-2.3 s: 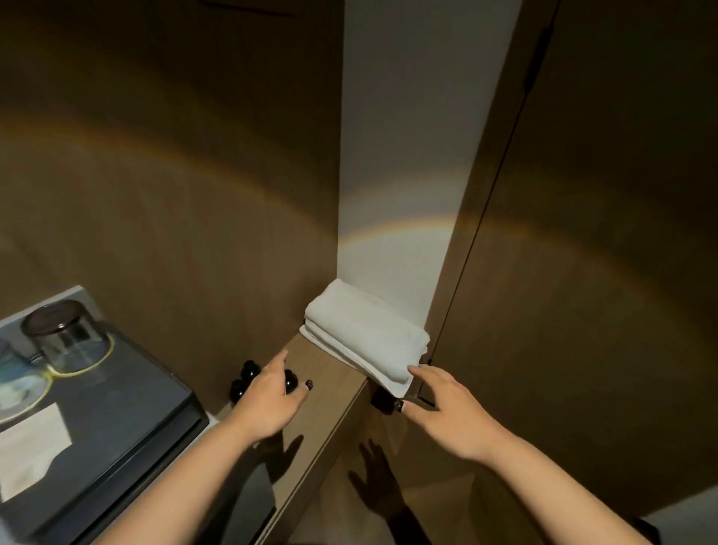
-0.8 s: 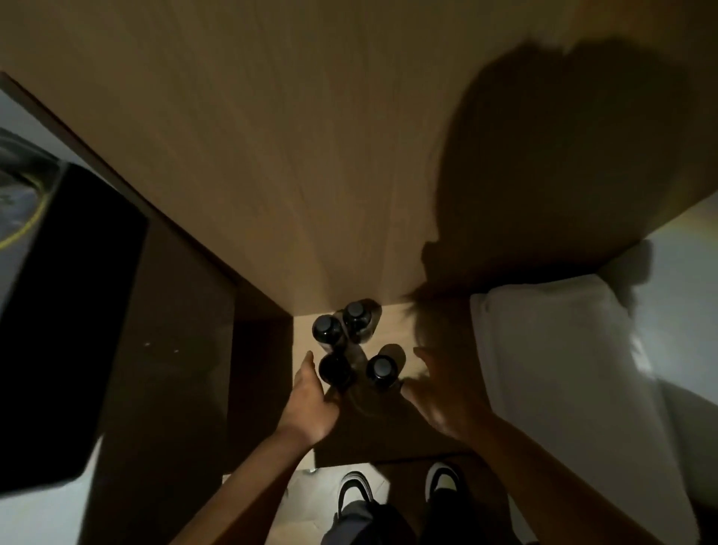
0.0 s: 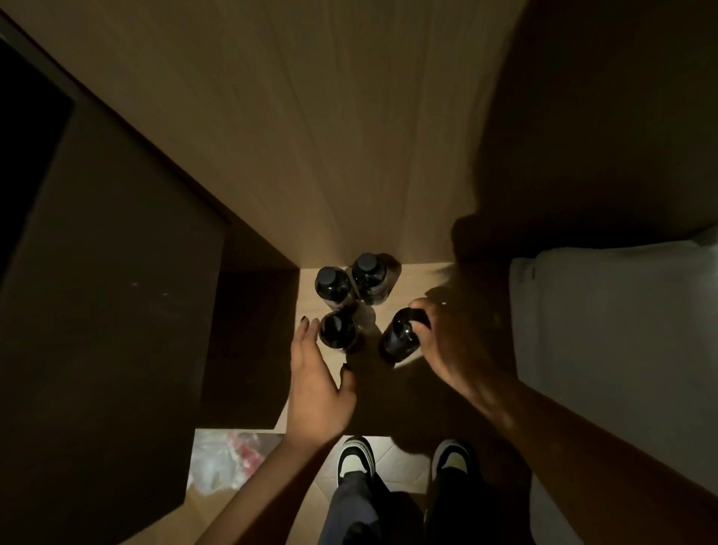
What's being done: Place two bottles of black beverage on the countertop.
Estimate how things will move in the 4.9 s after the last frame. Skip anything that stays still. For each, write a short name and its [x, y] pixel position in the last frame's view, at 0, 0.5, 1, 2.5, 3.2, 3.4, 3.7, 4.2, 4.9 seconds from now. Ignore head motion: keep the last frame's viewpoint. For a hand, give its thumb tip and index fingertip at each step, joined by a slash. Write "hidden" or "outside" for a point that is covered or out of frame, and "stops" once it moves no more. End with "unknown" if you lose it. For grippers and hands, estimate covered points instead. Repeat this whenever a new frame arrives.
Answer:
black beverage bottle: [403, 335] [397, 341] [362, 350] [294, 334] hidden hidden hidden hidden hidden
black beverage bottle: [339, 330] [339, 330] [339, 330] [430, 358] hidden hidden hidden hidden hidden
left hand: [348, 369]/[316, 315] [381, 379]/[356, 320] [391, 385]/[361, 323] [319, 376]/[341, 373] unknown
right hand: [414, 315]/[411, 297] [402, 329]/[390, 305] [370, 327]/[349, 309] [450, 310]/[477, 253] unknown

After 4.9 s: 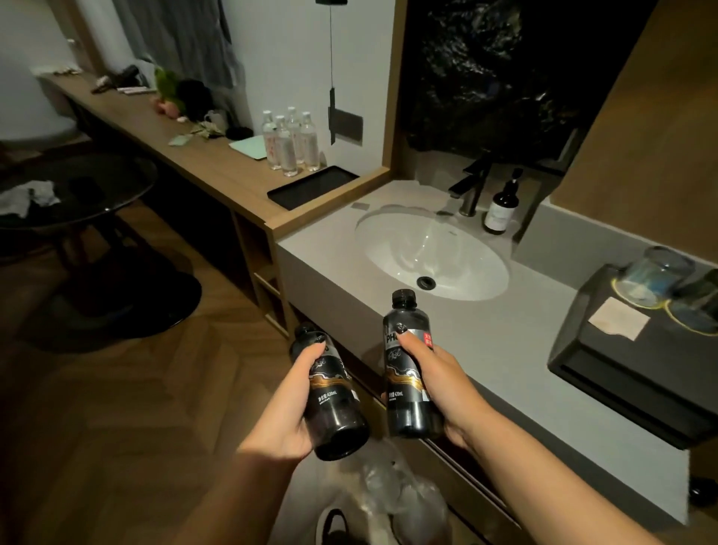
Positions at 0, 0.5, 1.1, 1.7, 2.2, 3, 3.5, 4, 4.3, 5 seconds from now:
black beverage bottle: [328, 394] [264, 272] [208, 202] [216, 160] [227, 131] [242, 129] [245, 138] [241, 137] [241, 137] hidden
black beverage bottle: [409, 367] [317, 258] [249, 198] [247, 161] [260, 134] [258, 135] [264, 147] stops
left hand: [335, 344]/[348, 369] [268, 242]/[281, 263] [217, 180]/[227, 203] [225, 145]/[231, 164] [237, 120]/[243, 140] [248, 142]/[249, 131] [247, 150]/[254, 140] [251, 119]/[258, 111] [259, 104]/[273, 99] [262, 129]/[288, 124]
right hand: [393, 338]/[387, 348] [308, 241]/[305, 255] [243, 185]/[249, 197] [246, 151]/[252, 163] [261, 126]/[266, 139] [254, 139]/[269, 137] [257, 152]/[273, 150] [261, 123]/[280, 128] [269, 114]/[290, 117] [253, 137]/[281, 142]

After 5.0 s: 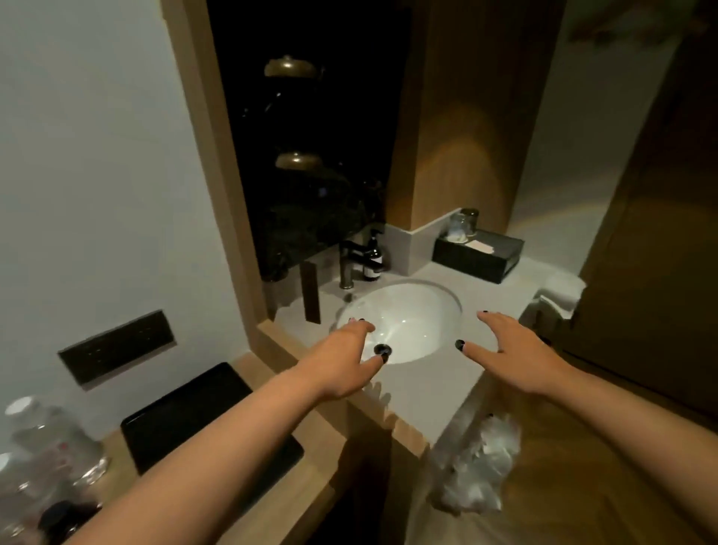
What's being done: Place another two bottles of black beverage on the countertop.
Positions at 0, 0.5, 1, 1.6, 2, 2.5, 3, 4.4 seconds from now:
left hand: [389, 352]/[377, 319] [583, 319]/[561, 288] [632, 279]/[614, 258] [659, 253]/[640, 239] [658, 241]/[637, 231] [610, 224]/[592, 218] [551, 228]/[536, 226] [483, 287]/[468, 285]
right hand: [457, 340]/[474, 306] [677, 329]/[691, 302] [689, 279]/[700, 264] [708, 249]/[714, 237] [702, 226]/[700, 217] [638, 217]/[637, 212] [575, 216]/[570, 212] [495, 279]/[493, 280]

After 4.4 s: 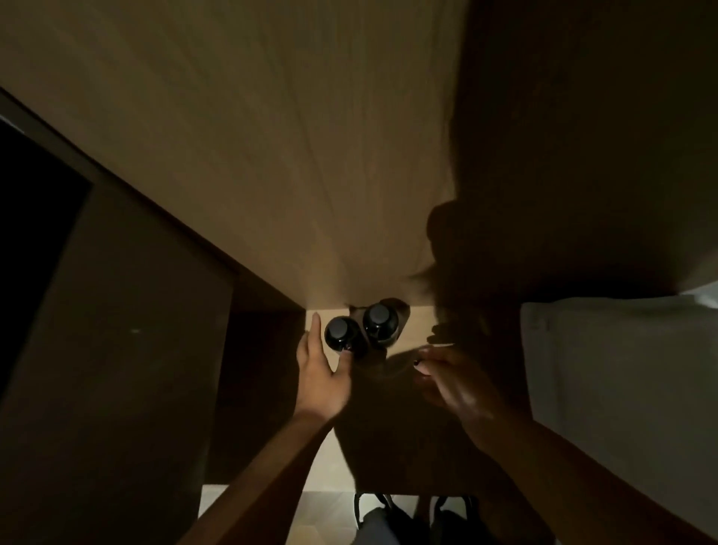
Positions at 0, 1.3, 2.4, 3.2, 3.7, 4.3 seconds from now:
black beverage bottle: [343, 335] [429, 387] [457, 369] outside hidden hidden
black beverage bottle: [380, 324] [380, 324] [339, 357] hidden hidden hidden
left hand: [348, 348]/[316, 309] [375, 347]/[335, 316] [336, 349]/[353, 337] unknown
right hand: [413, 364]/[412, 358] [406, 409]/[405, 390] [442, 393]/[419, 375] unknown

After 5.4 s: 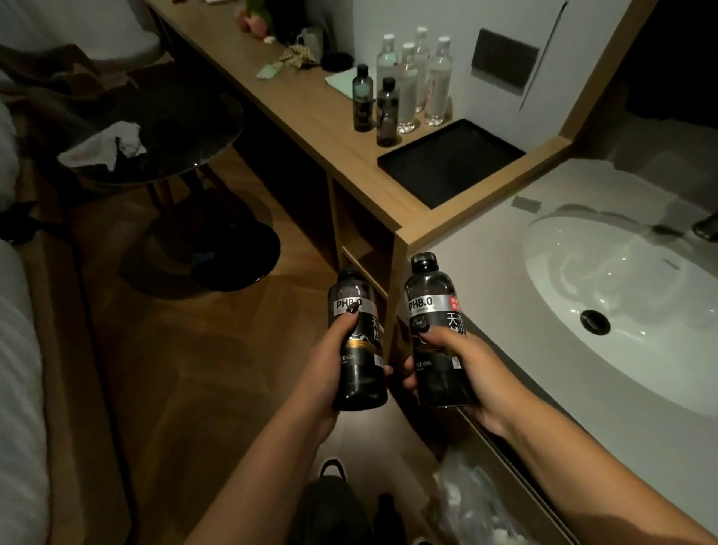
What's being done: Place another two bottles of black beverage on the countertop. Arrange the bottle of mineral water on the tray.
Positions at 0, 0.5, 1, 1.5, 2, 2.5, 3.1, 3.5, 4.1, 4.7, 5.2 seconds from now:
black beverage bottle: [362, 100] [362, 100] [362, 100] [362, 100] [362, 100] [362, 100] [362, 88] [366, 84] stops
black beverage bottle: [435, 331] [383, 208] [376, 120] [358, 83] [362, 86] [355, 91] [347, 90] [358, 110] [373, 132] stops
black beverage bottle: [357, 342] [312, 212] [320, 131] [318, 87] [342, 91] [342, 97] [338, 87] [352, 108] [357, 133] stops
left hand: [361, 313]/[377, 329] [320, 195]/[332, 215] [325, 116]/[333, 138] [325, 78]/[328, 96] [346, 107]/[347, 92] [343, 109]/[343, 100] [341, 95]/[364, 57] [346, 89]/[367, 56] [377, 32]/outside [425, 44]/[432, 17] [426, 45]/[434, 17]
right hand: [423, 337]/[412, 332] [373, 212]/[373, 226] [379, 112]/[373, 141] [360, 84]/[365, 97] [354, 98]/[374, 95] [348, 105]/[363, 104] [362, 70]/[385, 70] [360, 73]/[383, 71] [394, 53]/[395, 75] [433, 28]/[457, 21] [439, 46]/[447, 48]

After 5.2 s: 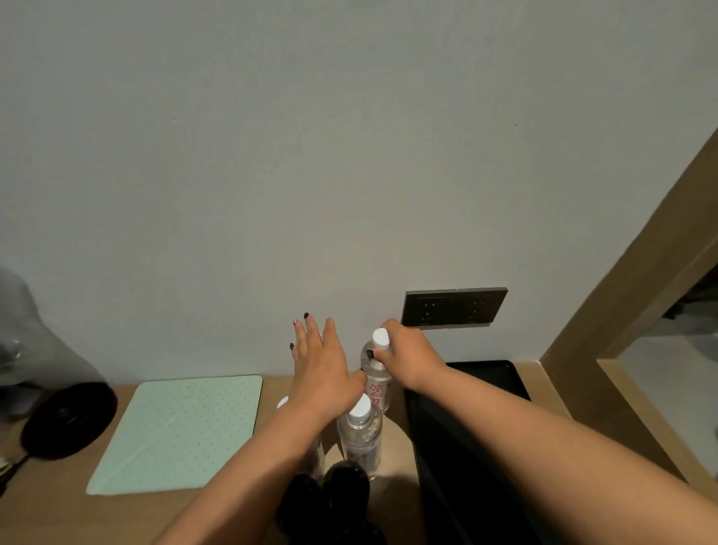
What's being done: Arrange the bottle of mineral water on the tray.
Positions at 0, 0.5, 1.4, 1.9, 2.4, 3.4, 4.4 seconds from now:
clear water bottle with white cap: [377, 371] [436, 362] [459, 357] [454, 354] [454, 354] [462, 347] hidden
clear water bottle with white cap: [316, 368] [316, 368] [316, 368] [316, 368] [316, 368] [318, 374] [501, 363]
left hand: [363, 363]/[324, 310] [421, 360]/[398, 306] [423, 358]/[416, 324] [415, 353]/[408, 324] [403, 346]/[397, 317] [313, 335]/[306, 328] [533, 265]/[537, 264]
right hand: [375, 347]/[380, 337] [446, 326]/[439, 307] [463, 334]/[456, 313] [459, 335]/[454, 312] [458, 332]/[454, 313] [400, 382]/[397, 350] [477, 395]/[501, 338]

